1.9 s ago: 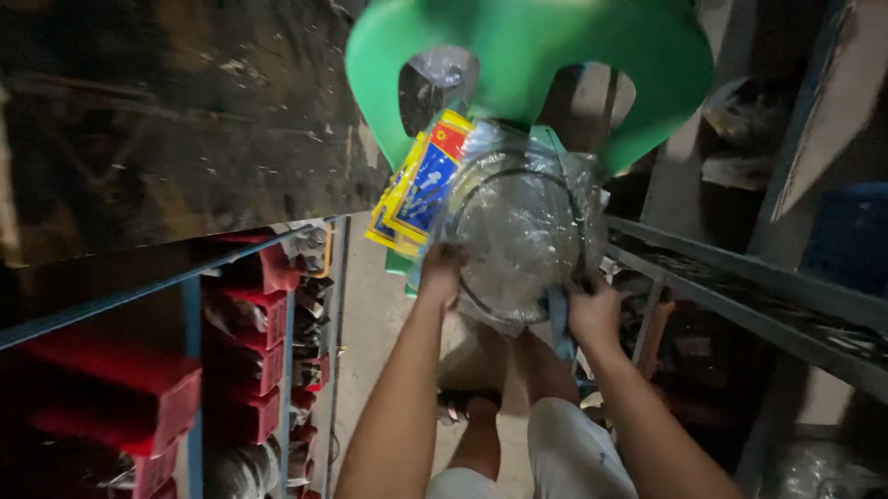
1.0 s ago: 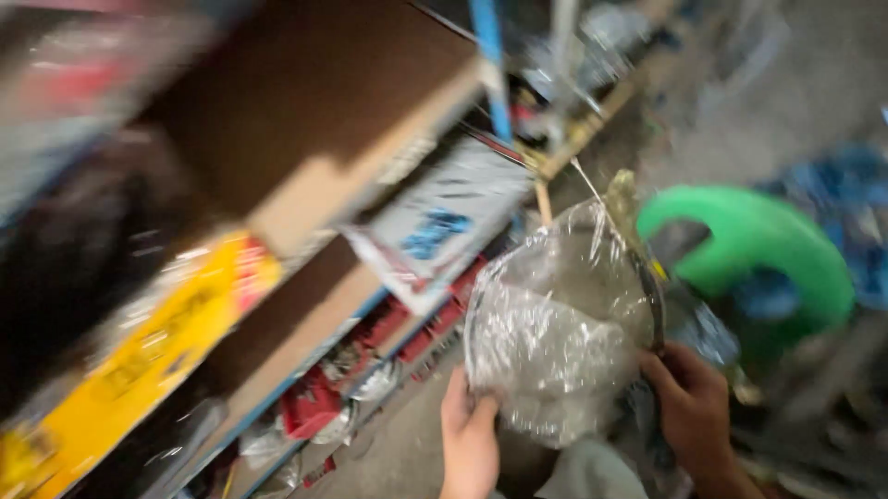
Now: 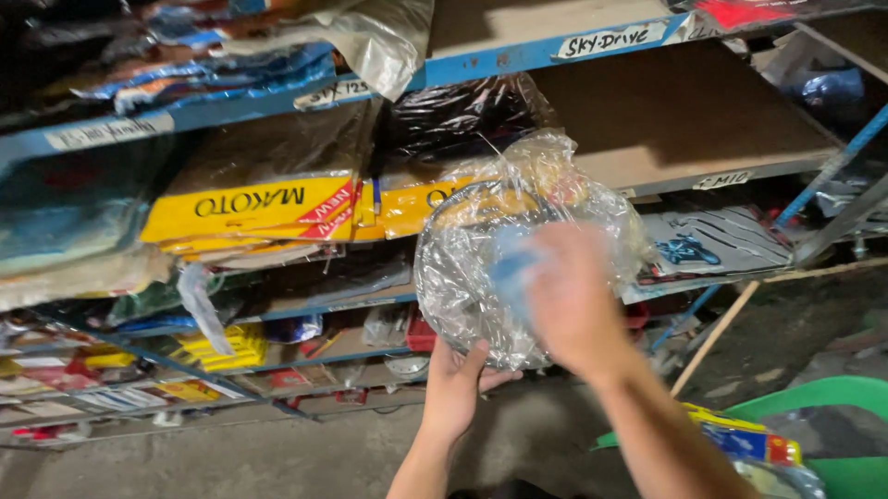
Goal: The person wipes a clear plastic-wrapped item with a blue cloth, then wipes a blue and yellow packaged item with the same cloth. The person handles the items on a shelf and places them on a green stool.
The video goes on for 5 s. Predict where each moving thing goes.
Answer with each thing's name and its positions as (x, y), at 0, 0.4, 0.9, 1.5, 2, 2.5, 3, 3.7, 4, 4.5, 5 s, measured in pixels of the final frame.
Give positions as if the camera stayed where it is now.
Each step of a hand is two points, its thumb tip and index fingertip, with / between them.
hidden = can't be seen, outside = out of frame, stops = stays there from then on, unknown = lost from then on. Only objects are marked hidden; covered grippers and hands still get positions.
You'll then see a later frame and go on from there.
clear plastic bag with coiled black cable: (506, 261) (514, 254) (518, 259) (519, 256) (520, 260) (513, 270) (503, 275) (519, 261) (514, 277) (527, 257) (516, 271)
light blue cloth: (513, 270) (495, 252) (505, 230) (480, 289) (470, 292) (546, 205) (549, 214) (452, 309) (510, 202) (471, 271) (496, 222)
left hand: (482, 345)/(473, 317) (479, 347)/(454, 292) (483, 351)/(446, 306) (479, 354)/(447, 305) (477, 343)/(454, 303) (422, 331)/(432, 306) (432, 337)/(446, 318) (426, 329)/(449, 305) (424, 330)/(448, 305) (450, 326)/(417, 292) (438, 325)/(418, 293)
right hand: (530, 272)/(539, 235) (511, 280)/(494, 240) (540, 262)/(496, 235) (510, 318)/(461, 296) (464, 352)/(429, 308) (555, 258)/(543, 211) (561, 261)/(549, 213) (474, 331)/(430, 323) (529, 234)/(498, 202) (468, 310)/(437, 281) (488, 274)/(476, 243)

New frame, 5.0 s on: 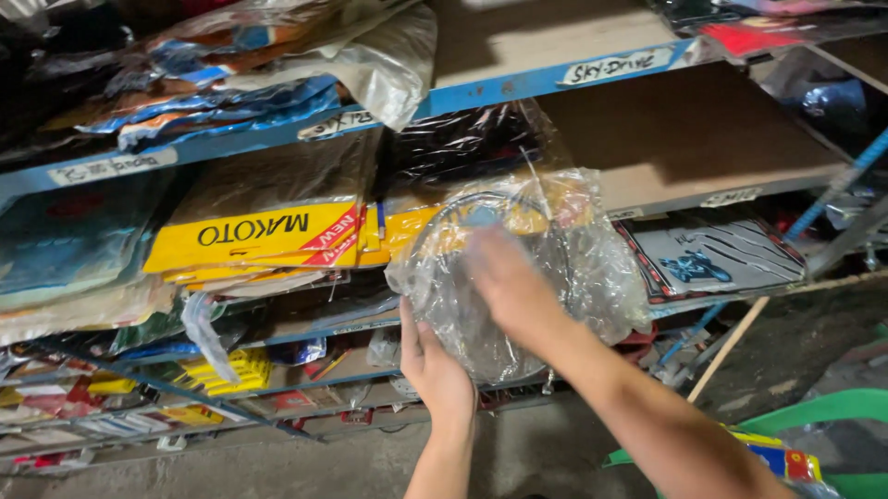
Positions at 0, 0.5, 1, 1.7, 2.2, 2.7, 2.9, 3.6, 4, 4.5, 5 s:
clear plastic bag with coiled black cable: (502, 277) (486, 284) (491, 278) (470, 284) (521, 313) (532, 290) (520, 285) (525, 277) (525, 280) (509, 297) (503, 303)
light blue cloth: (481, 229) (581, 203) (484, 357) (539, 392) (646, 433) (640, 398) (598, 378) (700, 282) (485, 327) (498, 256) (571, 207)
left hand: (426, 330)/(406, 299) (408, 337)/(394, 306) (407, 337)/(392, 309) (396, 338)/(383, 307) outside/(525, 466) (548, 409)/(559, 388) (496, 386)/(413, 363) (517, 370)/(485, 343) (529, 387)/(476, 351) (507, 395)/(458, 368) (486, 390)/(446, 350)
right hand: (474, 280)/(462, 249) (600, 220)/(579, 201) (501, 414)/(445, 367) (544, 395)/(554, 330) (747, 410)/(578, 347) (643, 334)/(630, 300) (610, 321)/(606, 319) (719, 303)/(759, 250) (504, 378)/(477, 356) (512, 247)/(513, 240) (579, 240)/(560, 224)

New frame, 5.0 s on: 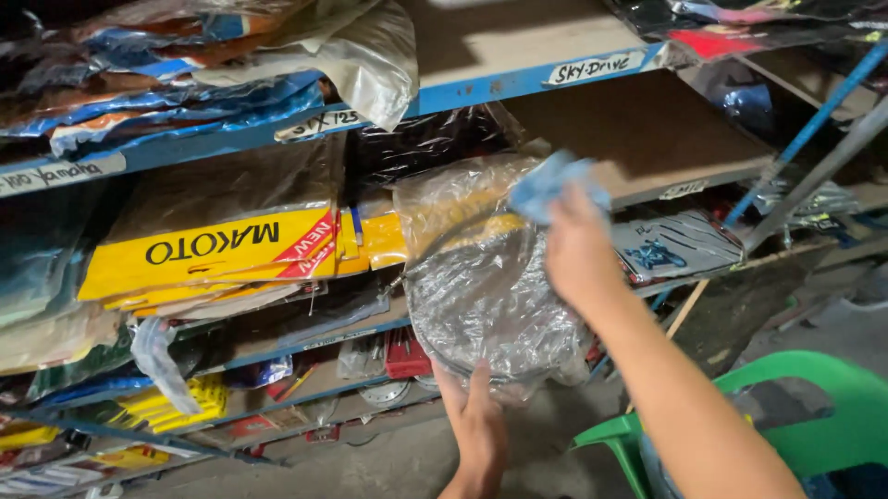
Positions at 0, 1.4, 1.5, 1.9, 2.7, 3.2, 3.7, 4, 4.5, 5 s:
clear plastic bag with coiled black cable: (491, 284) (486, 266) (482, 264) (497, 266) (494, 265) (501, 266) (483, 269) (506, 269) (563, 294) (662, 313)
light blue cloth: (552, 187) (521, 299) (543, 240) (481, 277) (442, 269) (441, 286) (529, 254) (604, 259) (668, 305) (749, 354)
left hand: (484, 370)/(438, 336) (478, 365)/(402, 338) (472, 357)/(406, 327) (473, 354)/(440, 322) (469, 355)/(433, 325) (473, 360)/(437, 327) (460, 369)/(445, 339) (441, 391)/(432, 369) (500, 352)/(487, 324) (603, 321)/(591, 300)
right hand: (561, 219)/(542, 204) (541, 322)/(505, 329) (558, 270)/(525, 262) (472, 319)/(444, 296) (466, 334)/(410, 311) (466, 342)/(427, 302) (569, 256)/(534, 240) (642, 235)/(599, 175) (683, 294)/(674, 246) (775, 350)/(765, 324)

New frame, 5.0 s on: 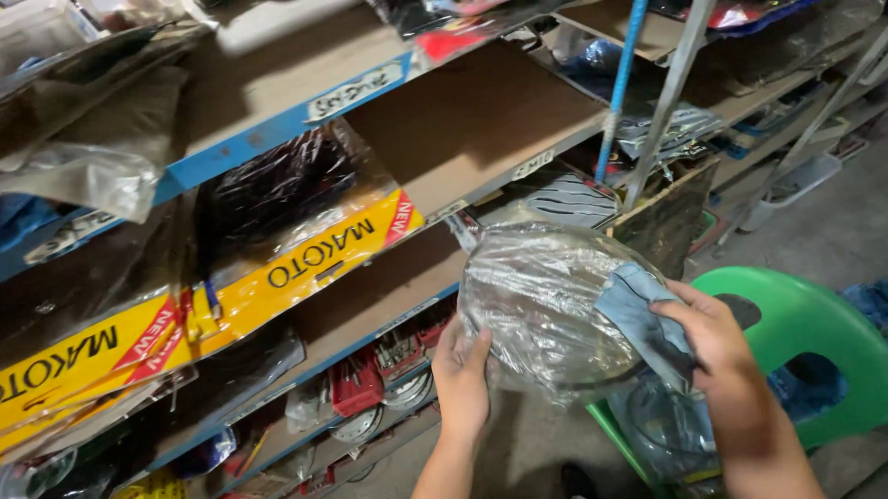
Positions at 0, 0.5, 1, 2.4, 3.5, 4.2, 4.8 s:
clear plastic bag with coiled black cable: (548, 305) (572, 223) (569, 200) (649, 211) hidden hidden hidden
light blue cloth: (644, 319) (600, 251) (586, 246) (582, 324) (636, 422) (592, 409) (599, 387)
blue and yellow STR parts package: (669, 427) (669, 427) (669, 427) (669, 427) (600, 312) (544, 325) (562, 334)
left hand: (484, 335)/(475, 313) (532, 287)/(511, 257) (555, 277)/(562, 262) (583, 284)/(582, 257) (603, 386)/(593, 378) (520, 322)/(494, 301) (604, 347)/(577, 325)
right hand: (663, 310)/(652, 285) (605, 241)/(609, 225) (597, 236)/(596, 227) (586, 307)/(580, 279) (654, 407)/(650, 405) (598, 375)/(596, 378) (603, 363)/(606, 373)

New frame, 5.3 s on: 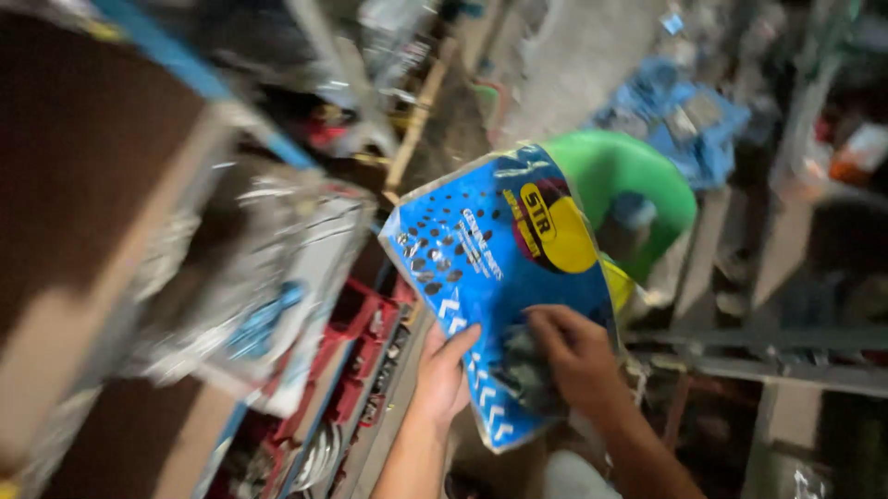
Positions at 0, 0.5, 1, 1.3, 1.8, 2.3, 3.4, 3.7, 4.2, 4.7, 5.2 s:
light blue cloth: (527, 366) (527, 357) (534, 332) (505, 306) (379, 317) (375, 308) (356, 277) (349, 254) (376, 223) (328, 277) (307, 294)
blue and yellow STR parts package: (506, 288) (447, 330) (439, 304) (411, 293) (382, 283) (375, 287) (377, 305) (373, 302) (379, 305) (382, 297) (385, 299)
left hand: (473, 334)/(477, 307) (409, 363)/(414, 342) (411, 381)/(426, 354) (424, 383)/(427, 366) (398, 377)/(401, 361) (355, 343)/(368, 330) (388, 359)/(340, 328) (390, 358)/(345, 329) (386, 362)/(348, 329) (384, 362)/(347, 338) (386, 363)/(351, 339)
right hand: (537, 326)/(526, 320) (523, 308)/(527, 284) (527, 281)/(540, 256) (507, 255)/(525, 228) (392, 351)/(370, 303) (394, 332)/(377, 294) (371, 292)/(337, 268) (350, 265)/(341, 220) (372, 228)/(371, 200) (333, 287)/(318, 261) (306, 310)/(294, 280)

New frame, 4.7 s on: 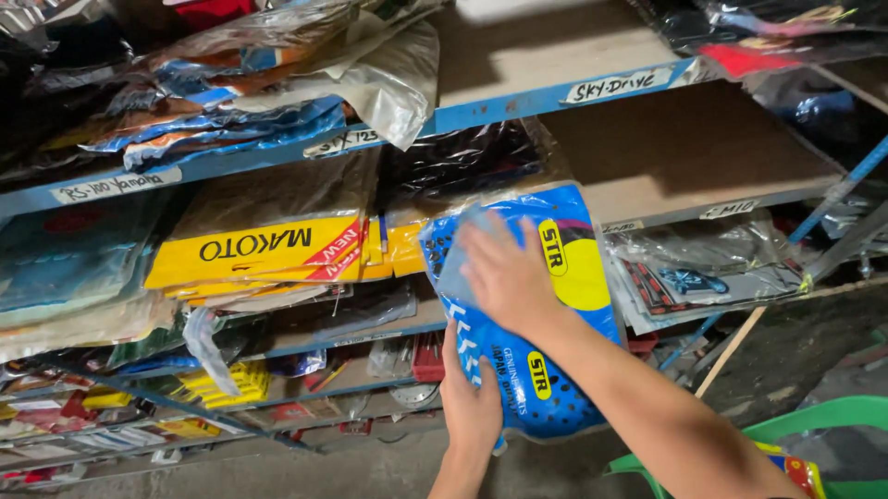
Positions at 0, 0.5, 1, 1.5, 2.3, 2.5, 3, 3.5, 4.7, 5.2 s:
light blue cloth: (465, 256) (436, 264) (473, 269) (489, 311) (509, 297) (513, 285) (539, 265) (523, 279) (582, 364) (559, 381)
left hand: (481, 365)/(452, 323) (482, 366)/(454, 325) (482, 362)/(454, 322) (484, 349)/(448, 305) (491, 353)/(455, 305) (489, 356)/(455, 307) (490, 363)/(461, 317) (493, 362)/(464, 317) (494, 354)/(463, 316) (485, 350)/(456, 314)
right hand: (466, 269)/(461, 236) (430, 280)/(428, 244) (467, 294)/(461, 251) (483, 335)/(475, 295) (498, 320)/(491, 277) (512, 302)/(506, 257) (533, 286)/(551, 236) (518, 299)/(524, 246) (577, 382)/(580, 341) (577, 428)/(551, 382)

